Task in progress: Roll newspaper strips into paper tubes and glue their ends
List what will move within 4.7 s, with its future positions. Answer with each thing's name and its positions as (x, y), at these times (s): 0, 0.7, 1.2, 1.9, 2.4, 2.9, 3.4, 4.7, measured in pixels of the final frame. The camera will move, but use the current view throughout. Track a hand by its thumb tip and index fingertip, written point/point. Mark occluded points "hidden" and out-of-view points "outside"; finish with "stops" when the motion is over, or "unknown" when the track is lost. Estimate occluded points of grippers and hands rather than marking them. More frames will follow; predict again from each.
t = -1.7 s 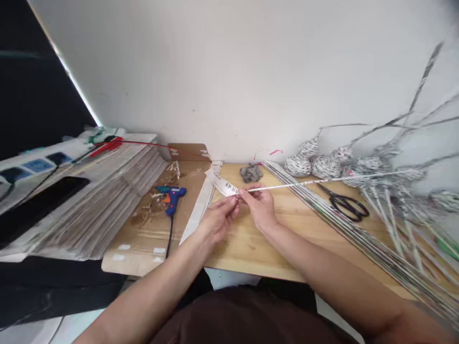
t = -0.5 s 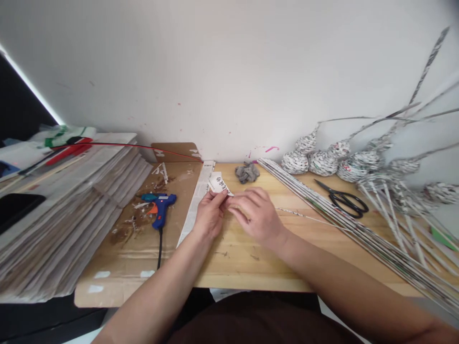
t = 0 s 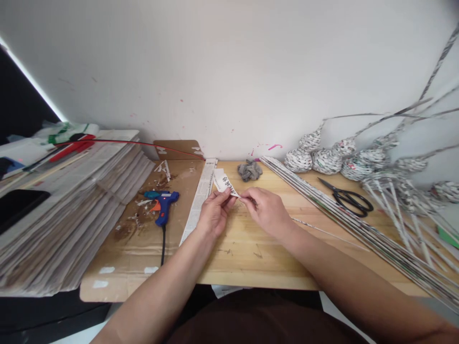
rolled newspaper tube: (296, 221) (298, 223) (297, 223) (303, 227) (304, 227) (306, 228) (237, 200) (238, 198)
right hand: (244, 199)/(241, 199) (244, 201)/(241, 202) (245, 199)/(244, 204) (243, 202)/(241, 205) (242, 202)/(243, 206) (245, 200)/(244, 205) (244, 202)/(243, 205) (244, 201)/(245, 210)

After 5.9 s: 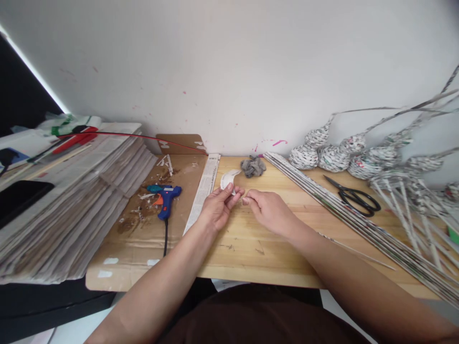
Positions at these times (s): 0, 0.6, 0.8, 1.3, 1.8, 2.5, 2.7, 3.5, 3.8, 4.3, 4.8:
rolled newspaper tube: (319, 234) (244, 197) (278, 213) (278, 209) (294, 219) (306, 231) (305, 230) (309, 233) (318, 239) (324, 244) (231, 198)
left hand: (232, 185)/(233, 186) (232, 184)/(232, 184) (230, 182)/(229, 183) (224, 178)/(223, 179) (225, 180)/(224, 180) (224, 180)/(223, 181) (223, 180)/(223, 180) (220, 180)/(222, 181) (219, 179)/(221, 181) (223, 181)/(223, 181) (222, 181)/(221, 179)
right hand: (247, 199)/(246, 204) (249, 194)/(248, 203) (249, 174)/(250, 162) (239, 164)/(248, 168) (237, 200)/(237, 196) (239, 195)/(243, 204) (236, 197)/(238, 198) (235, 198)/(237, 198) (235, 200)/(238, 203) (237, 196)/(239, 208) (235, 200)/(238, 205)

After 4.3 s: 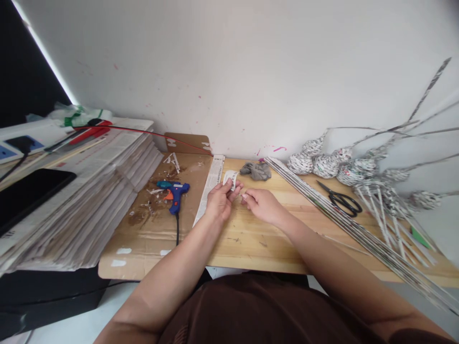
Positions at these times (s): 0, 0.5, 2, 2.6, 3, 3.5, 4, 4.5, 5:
rolled newspaper tube: (319, 236) (238, 197) (310, 229) (318, 235) (328, 241) (240, 195) stops

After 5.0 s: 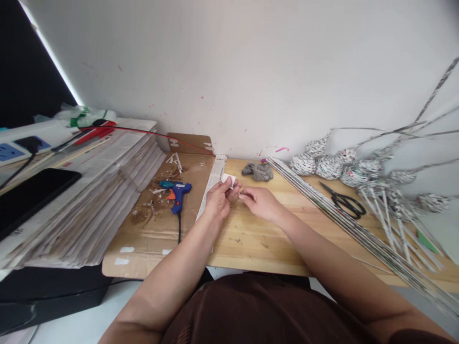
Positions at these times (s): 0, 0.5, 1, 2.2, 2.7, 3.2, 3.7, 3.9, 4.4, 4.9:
rolled newspaper tube: (241, 194) (241, 193) (244, 191) (236, 250) (227, 257) (216, 259) (207, 254) (202, 257) (198, 260) (197, 260)
blue hot glue gun: (179, 191) (179, 191) (179, 191) (179, 191) (179, 191) (179, 191) (179, 191) (179, 191) (179, 189) (188, 179)
left hand: (232, 180)/(231, 180) (230, 179)/(230, 180) (235, 184)/(236, 181) (198, 219)/(197, 208) (186, 222)/(182, 214) (174, 225)/(171, 220) (161, 226)/(157, 222) (157, 231)/(155, 224) (154, 231)/(152, 229) (154, 231)/(149, 230)
right hand: (240, 197)/(242, 203) (242, 195)/(245, 200) (245, 196)/(247, 205) (204, 226)/(209, 237) (193, 230)/(198, 241) (184, 234)/(188, 246) (154, 229)/(167, 223) (152, 223)/(161, 226) (165, 197)/(188, 208) (174, 195)/(177, 196)

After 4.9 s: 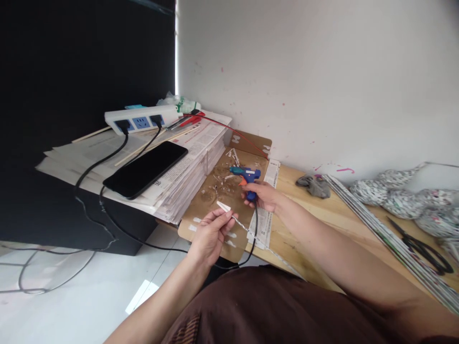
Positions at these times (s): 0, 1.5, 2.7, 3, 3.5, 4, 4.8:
rolled newspaper tube: (270, 251) (284, 255) (281, 261) (284, 270) (282, 269) (320, 275) (313, 238)
blue hot glue gun: (249, 176) (279, 210) (273, 184) (251, 178) (239, 180) (244, 182) (244, 182)
left hand: (231, 214)/(225, 211) (241, 207)/(231, 196) (231, 209)/(221, 199) (225, 216)/(216, 207) (229, 217)/(222, 210) (250, 214)/(245, 209) (285, 220)/(276, 215)
right hand: (242, 187)/(243, 188) (273, 232)/(270, 233) (267, 190)/(266, 201) (248, 176)/(244, 186) (243, 178)/(238, 185) (259, 228)/(260, 232) (301, 241)/(298, 248)

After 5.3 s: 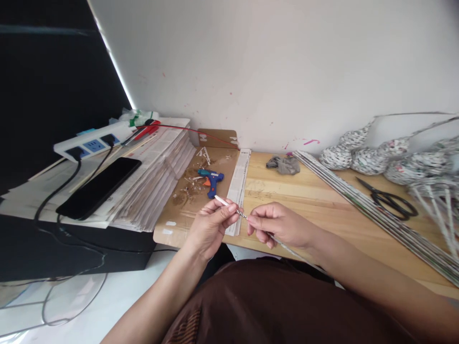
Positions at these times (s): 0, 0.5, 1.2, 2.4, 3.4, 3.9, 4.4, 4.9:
rolled newspaper tube: (285, 247) (301, 256) (279, 208) (340, 218) (376, 209) stops
left hand: (236, 205)/(231, 204) (236, 204)/(230, 204) (220, 175)/(221, 175) (235, 179)/(232, 187) (236, 230)/(236, 208) (229, 230)/(231, 211) (223, 221)/(229, 218) (225, 211)/(225, 213)
right hand: (247, 219)/(251, 234) (246, 220)/(252, 229) (275, 217)/(270, 223) (310, 226)/(304, 223) (339, 242)/(307, 235) unknown

